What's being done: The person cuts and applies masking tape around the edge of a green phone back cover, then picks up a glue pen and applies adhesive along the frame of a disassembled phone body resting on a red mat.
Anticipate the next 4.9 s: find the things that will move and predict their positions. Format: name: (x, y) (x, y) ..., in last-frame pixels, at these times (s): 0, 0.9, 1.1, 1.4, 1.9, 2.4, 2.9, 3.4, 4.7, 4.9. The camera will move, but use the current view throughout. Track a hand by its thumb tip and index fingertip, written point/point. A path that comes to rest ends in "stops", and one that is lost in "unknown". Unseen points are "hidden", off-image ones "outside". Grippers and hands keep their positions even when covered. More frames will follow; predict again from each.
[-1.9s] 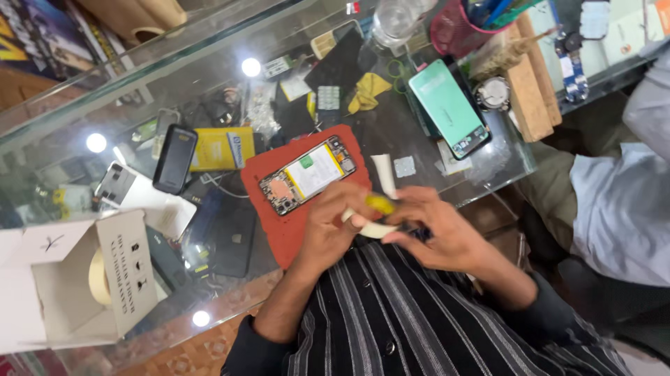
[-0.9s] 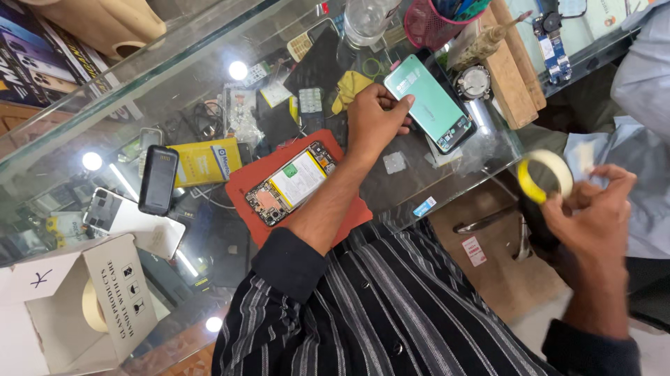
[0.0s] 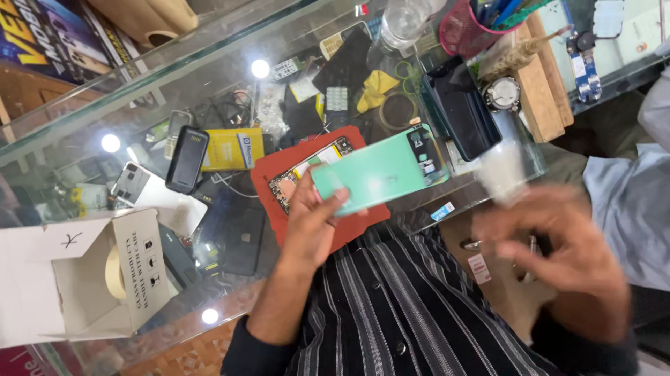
green phone back cover: (379, 170) (20, 344) (14, 296) outside outside (66, 328) (66, 335) (63, 334) (70, 320) (74, 328)
strip of masking tape: (501, 172) (10, 308) (2, 275) outside outside (55, 283) (59, 288) (62, 287) (75, 279) (80, 284)
left hand: (345, 191)/(339, 165) outside/(16, 314) outside/(11, 272) outside outside (42, 304)/(62, 271) (40, 298)/(54, 288) (40, 298)/(53, 289) (48, 287)/(63, 280) (52, 295)/(66, 288)
right hand: (486, 241)/(500, 185) (69, 305)/(10, 314) (51, 271)/outside (7, 272)/outside outside (66, 284)/(64, 277) (80, 290)/(79, 286) (87, 293)/(88, 293) (102, 282)/(101, 280) (110, 287)/(107, 282)

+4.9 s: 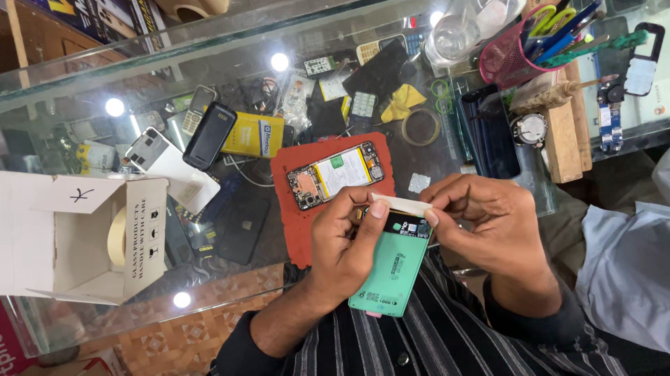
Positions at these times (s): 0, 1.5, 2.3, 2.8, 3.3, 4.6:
green phone back cover: (392, 261) (360, 236) (347, 232) (344, 239) (329, 238) (336, 245)
strip of masking tape: (401, 205) (372, 187) (358, 190) (356, 202) (343, 201) (349, 208)
left hand: (380, 210)/(385, 206) (349, 193)/(350, 189) (335, 189)/(340, 187) (332, 201)/(338, 197) (320, 202)/(321, 195) (324, 207)/(327, 201)
right hand: (432, 216)/(432, 209) (395, 198)/(399, 190) (380, 199)/(383, 190) (377, 210)/(381, 205) (361, 209)/(370, 203) (370, 217)/(378, 209)

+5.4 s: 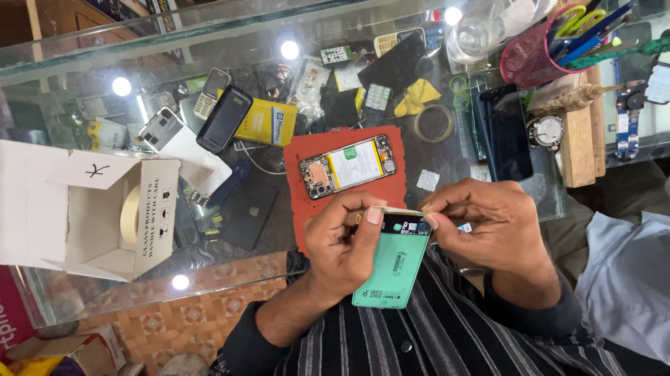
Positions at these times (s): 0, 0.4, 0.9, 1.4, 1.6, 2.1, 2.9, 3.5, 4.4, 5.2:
green phone back cover: (393, 259) (374, 263) (376, 260) (387, 261) (386, 261) (410, 273) (408, 269) (406, 268) (398, 269) (397, 269)
strip of masking tape: (403, 211) (383, 211) (392, 211) (402, 215) (402, 215) (425, 227) (422, 226) (420, 225) (412, 226) (411, 225)
left hand: (376, 211)/(380, 205) (347, 212)/(357, 198) (361, 210)/(357, 200) (372, 213)/(368, 201) (372, 215)/(368, 203) (395, 230)/(393, 218) (395, 227)/(392, 217) (395, 227)/(391, 216) (388, 229)/(384, 220) (387, 229)/(384, 220)
right hand: (431, 217)/(433, 208) (415, 220)/(416, 210) (420, 215)/(428, 210) (428, 225)/(439, 216) (428, 225)/(439, 217) (452, 230)/(452, 225) (450, 232)/(452, 228) (451, 232)/(446, 235) (437, 229)/(437, 228) (432, 226)/(432, 228)

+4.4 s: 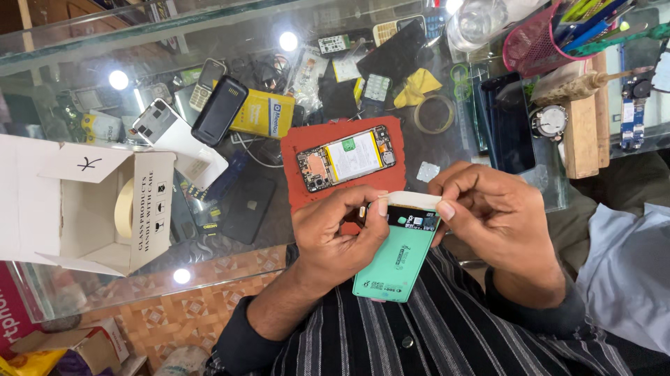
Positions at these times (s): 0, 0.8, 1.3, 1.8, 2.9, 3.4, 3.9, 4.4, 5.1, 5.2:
green phone back cover: (396, 252) (395, 252) (396, 252) (397, 248) (395, 241) (390, 242) (377, 243) stops
strip of masking tape: (414, 200) (412, 198) (412, 202) (411, 202) (407, 201) (403, 198) (389, 203) (387, 203) (382, 205) (381, 207)
left hand: (384, 203)/(380, 192) (383, 202)/(378, 192) (382, 203)/(378, 193) (382, 205)/(378, 194) (372, 206)/(388, 192) (382, 199)/(383, 193) (373, 205)/(372, 197) (370, 205)/(370, 195) stops
right hand: (444, 204)/(444, 203) (439, 200)/(438, 203) (440, 210)/(444, 204) (445, 211)/(438, 193) (431, 206)/(437, 204) (431, 208)/(424, 199) (416, 208)/(414, 201) (417, 208)/(413, 203) (412, 214)/(408, 207) (413, 218)/(409, 209)

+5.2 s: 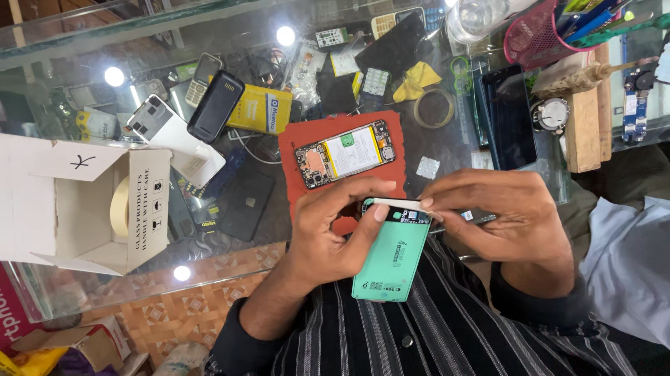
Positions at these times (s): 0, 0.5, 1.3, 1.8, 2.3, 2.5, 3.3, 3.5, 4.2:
green phone back cover: (392, 251) (391, 250) (400, 255) (413, 242) (439, 234) (455, 238) outside outside (394, 335)
strip of masking tape: (400, 204) (406, 211) (413, 214) (423, 203) (444, 213) (461, 228) outside outside (419, 325)
left hand: (381, 206)/(387, 187) (382, 217)/(393, 207) (390, 225)/(404, 215) (376, 231)/(381, 217) (430, 224)/(430, 210) (445, 242)/(445, 220) outside outside (398, 340)/(412, 305)
right hand: (441, 217)/(437, 206) (433, 221)/(432, 207) (426, 223)/(433, 213) (439, 219)/(448, 205) (441, 228)/(462, 169) (451, 254)/(464, 216) outside outside (417, 318)/(430, 302)

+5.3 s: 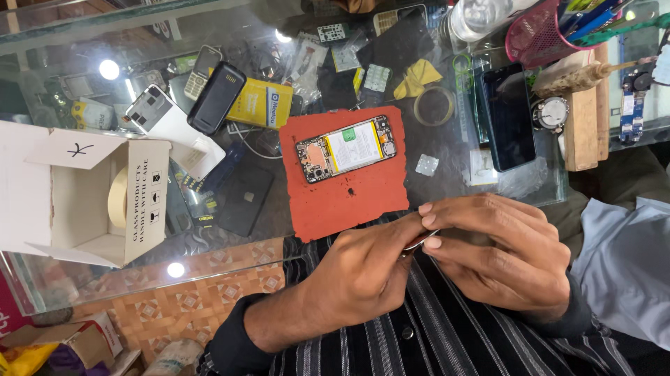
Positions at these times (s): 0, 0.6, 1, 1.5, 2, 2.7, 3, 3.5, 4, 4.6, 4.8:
green phone back cover: (418, 245) (426, 235) (424, 223) (449, 233) (459, 191) (328, 328) (324, 361) (333, 339) (358, 284) (542, 109) (555, 87)
strip of masking tape: (421, 242) (434, 231) (441, 215) (469, 223) (472, 177) (344, 303) (342, 335) (353, 314) (381, 259) (590, 123) (604, 100)
left hand: (405, 252)/(423, 212) (415, 247)/(427, 224) (419, 230)/(424, 216) (451, 235)/(448, 231) (465, 177)/(459, 176) (318, 304)/(331, 301) (319, 346)/(332, 334) (337, 309)/(345, 300) (371, 258)/(367, 255) (390, 171)/(362, 110) (389, 142)/(373, 82)
right hand: (423, 241)/(434, 232) (429, 239)/(427, 209) (419, 217)/(434, 210) (456, 223)/(458, 217) (482, 181)/(492, 171) (368, 301)/(365, 296) (358, 333)/(363, 326) (365, 321)/(367, 315) (383, 264)/(382, 262) (582, 125)/(589, 113) (597, 98)/(601, 90)

